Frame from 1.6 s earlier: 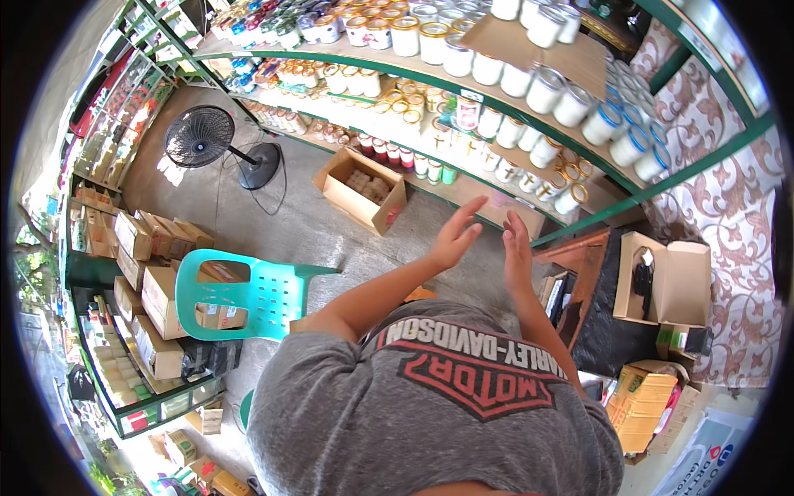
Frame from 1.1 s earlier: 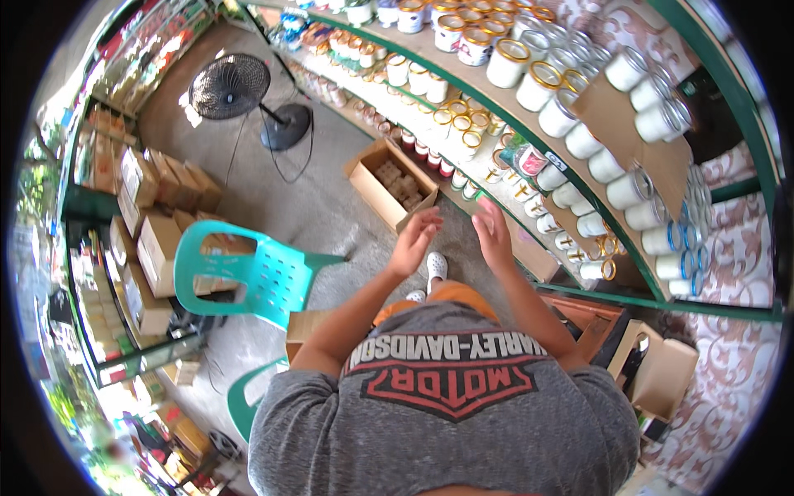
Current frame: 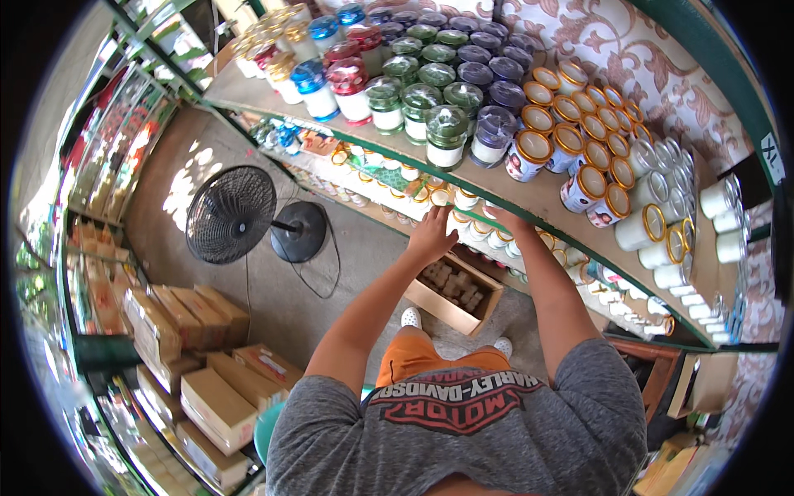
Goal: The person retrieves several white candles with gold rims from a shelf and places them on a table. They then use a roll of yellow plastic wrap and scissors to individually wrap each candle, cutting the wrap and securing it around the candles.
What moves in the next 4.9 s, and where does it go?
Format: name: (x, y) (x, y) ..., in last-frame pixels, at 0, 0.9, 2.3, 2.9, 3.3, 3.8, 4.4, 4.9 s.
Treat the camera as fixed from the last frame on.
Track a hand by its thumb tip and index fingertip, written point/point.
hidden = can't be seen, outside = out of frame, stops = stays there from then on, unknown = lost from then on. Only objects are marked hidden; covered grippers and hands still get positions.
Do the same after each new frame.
white gold-rimmed glass candle: hidden hidden (466, 177) (474, 179) (433, 244) (415, 256) (411, 250) (445, 272)
white gold-rimmed glass candle: hidden hidden (524, 195) (533, 196) (509, 238) (443, 255) (439, 256) (470, 266)
white gold-rimmed glass candle: hidden hidden (499, 198) (499, 198) (499, 198) (499, 198) (481, 248) (478, 292)
left hand: (455, 234)/(449, 206) (446, 250)/(440, 220) (479, 195)/(459, 170) (483, 197)/(460, 167) (424, 261)/(455, 220) (395, 265)/(428, 242) (391, 253)/(422, 239) (433, 288)/(461, 258)
right hand: (482, 208)/(494, 194) (486, 201)/(504, 195) (501, 201)/(539, 196) (513, 200)/(541, 198) (507, 252)/(523, 238) (453, 249)/(471, 230) (476, 248)/(489, 231) (473, 302)/(484, 269)

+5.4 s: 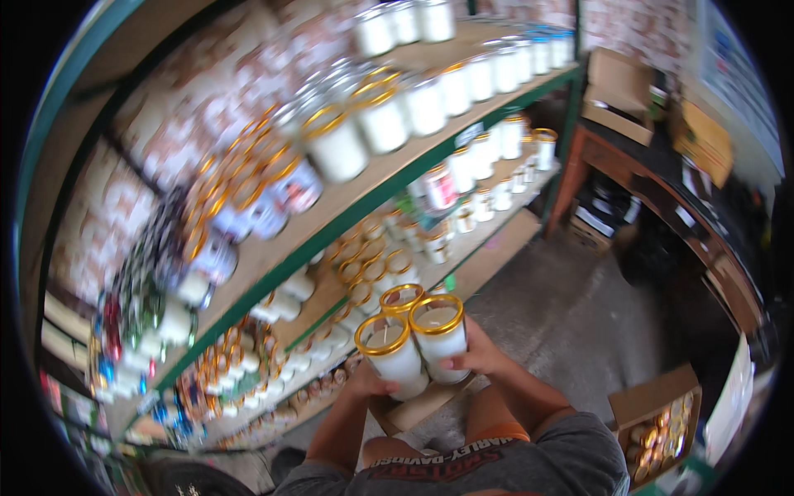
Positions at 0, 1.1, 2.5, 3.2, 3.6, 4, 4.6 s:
white gold-rimmed glass candle: (392, 353) (750, 164) (736, 233) (729, 219) (717, 197) (730, 184) hidden
white gold-rimmed glass candle: (402, 301) (745, 167) (724, 219) (725, 217) (725, 217) hidden hidden
white gold-rimmed glass candle: (440, 337) (764, 218) (733, 239) (734, 237) (745, 224) (745, 224) hidden
left hand: (393, 388)/(402, 334) (731, 214)/(728, 189) (722, 259)/(728, 231) (718, 245)/(713, 222) (711, 222)/(701, 202) (713, 209)/(705, 187) (691, 213)/(675, 193)
right hand: (441, 365)/(428, 304) (765, 228)/(752, 199) (728, 243)/(730, 232) (730, 246)/(739, 234) (731, 224)/(732, 197) (732, 196)/(732, 172) (684, 210)/(657, 165)

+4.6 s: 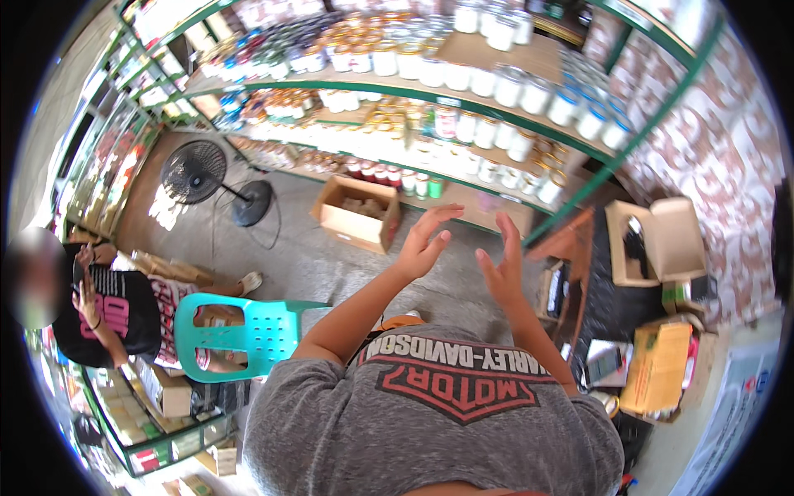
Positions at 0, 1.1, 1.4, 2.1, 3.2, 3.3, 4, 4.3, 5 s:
white gold-rimmed glass candle: hidden hidden hidden (334, 101) (306, 128) (302, 132) (277, 156) (284, 159) (263, 171)
white gold-rimmed glass candle: hidden hidden hidden (311, 111) (311, 111) (311, 111) (304, 125) (281, 150) (266, 159)
white gold-rimmed glass candle: hidden hidden hidden (296, 109) (296, 109) (296, 109) (296, 109) (296, 109) (323, 97)
white gold-rimmed glass candle: hidden hidden hidden hidden (299, 109) (299, 109) (299, 109) (299, 109) (329, 99)
left hand: (450, 233)/(460, 215) (286, 130)/(292, 121) (286, 140)/(293, 130) (333, 133)/(330, 119) (306, 125)/(312, 113) (304, 127)/(313, 117) (268, 152)/(289, 144) (271, 154)/(293, 146) (252, 171)/(271, 159)
right hand: (476, 252)/(503, 215) (299, 136)/(312, 113) (294, 144)/(311, 129) (332, 132)/(342, 119) (300, 136)/(308, 113) (299, 138)/(306, 115) (313, 119)/(332, 109) (289, 147)/(309, 139) (337, 94)/(349, 78)

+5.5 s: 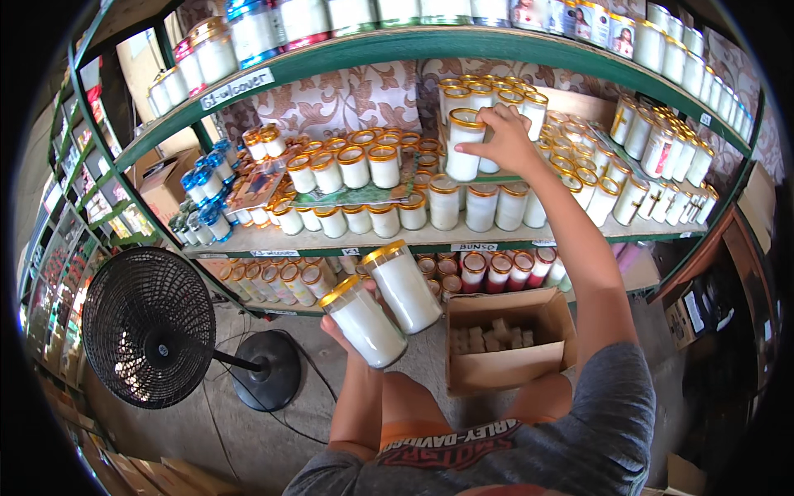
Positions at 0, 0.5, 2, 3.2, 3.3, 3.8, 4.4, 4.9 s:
white gold-rimmed glass candle: (363, 321) (444, 268) hidden hidden hidden hidden hidden hidden
white gold-rimmed glass candle: (402, 286) (506, 234) hidden hidden hidden hidden hidden hidden
white gold-rimmed glass candle: (464, 144) (572, 195) hidden hidden hidden hidden hidden hidden
white gold-rimmed glass candle: (491, 149) (600, 176) hidden hidden hidden hidden hidden hidden
left hand: (317, 320)/(369, 285) (380, 264)/(454, 233) unknown
right hand: (462, 153)/(477, 127) (550, 233)/(571, 200) unknown

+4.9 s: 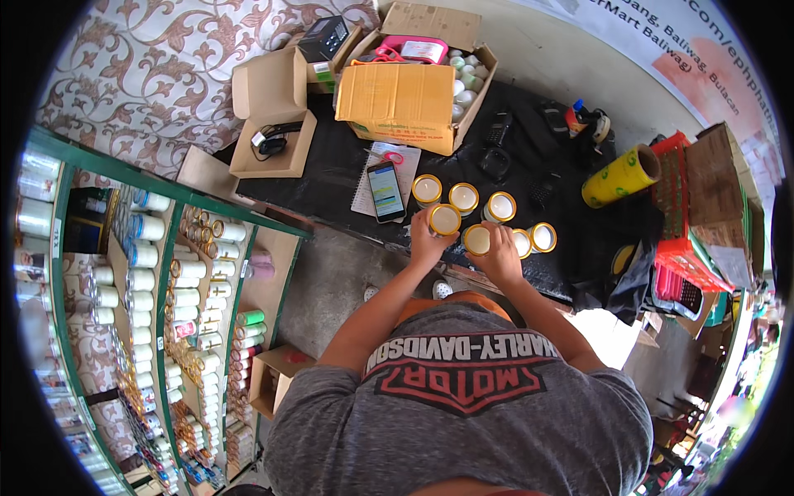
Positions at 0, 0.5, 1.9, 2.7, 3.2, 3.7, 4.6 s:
left hand: (457, 236)/(440, 208) (441, 248)/(418, 217) (209, 425)/(207, 421) (220, 428)/(216, 421) (206, 401)/(197, 399) (198, 399)/(194, 398) (175, 396)/(173, 398)
right hand: (470, 257)/(484, 224) (462, 247)/(473, 215) (211, 415)/(200, 415) (225, 427)/(218, 421) (207, 395)/(197, 385) (199, 392)/(194, 383) (179, 381)/(172, 377)

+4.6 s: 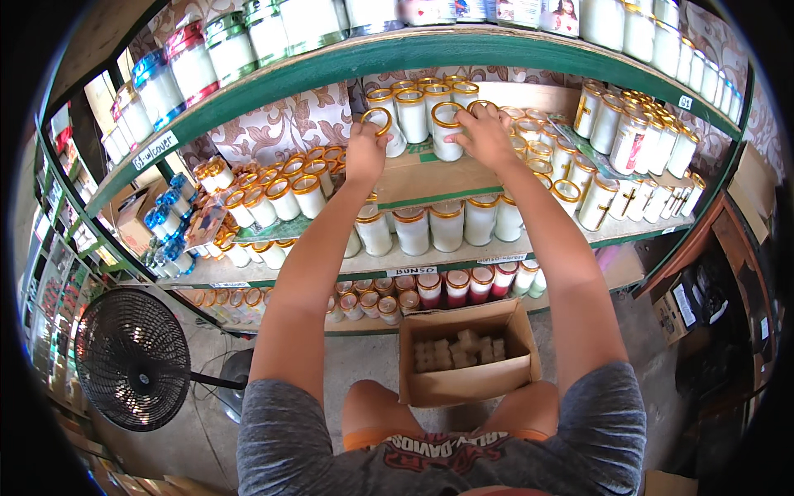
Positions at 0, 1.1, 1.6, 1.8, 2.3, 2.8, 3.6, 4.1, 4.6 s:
white gold-rimmed glass candle: (383, 131) (642, 133) hidden hidden hidden hidden hidden hidden hidden
left hand: (387, 138)/(377, 133) (589, 221)/(574, 190) (754, 245)/(752, 226) unknown
right hand: (451, 143)/(456, 125) (761, 266)/(774, 227) unknown

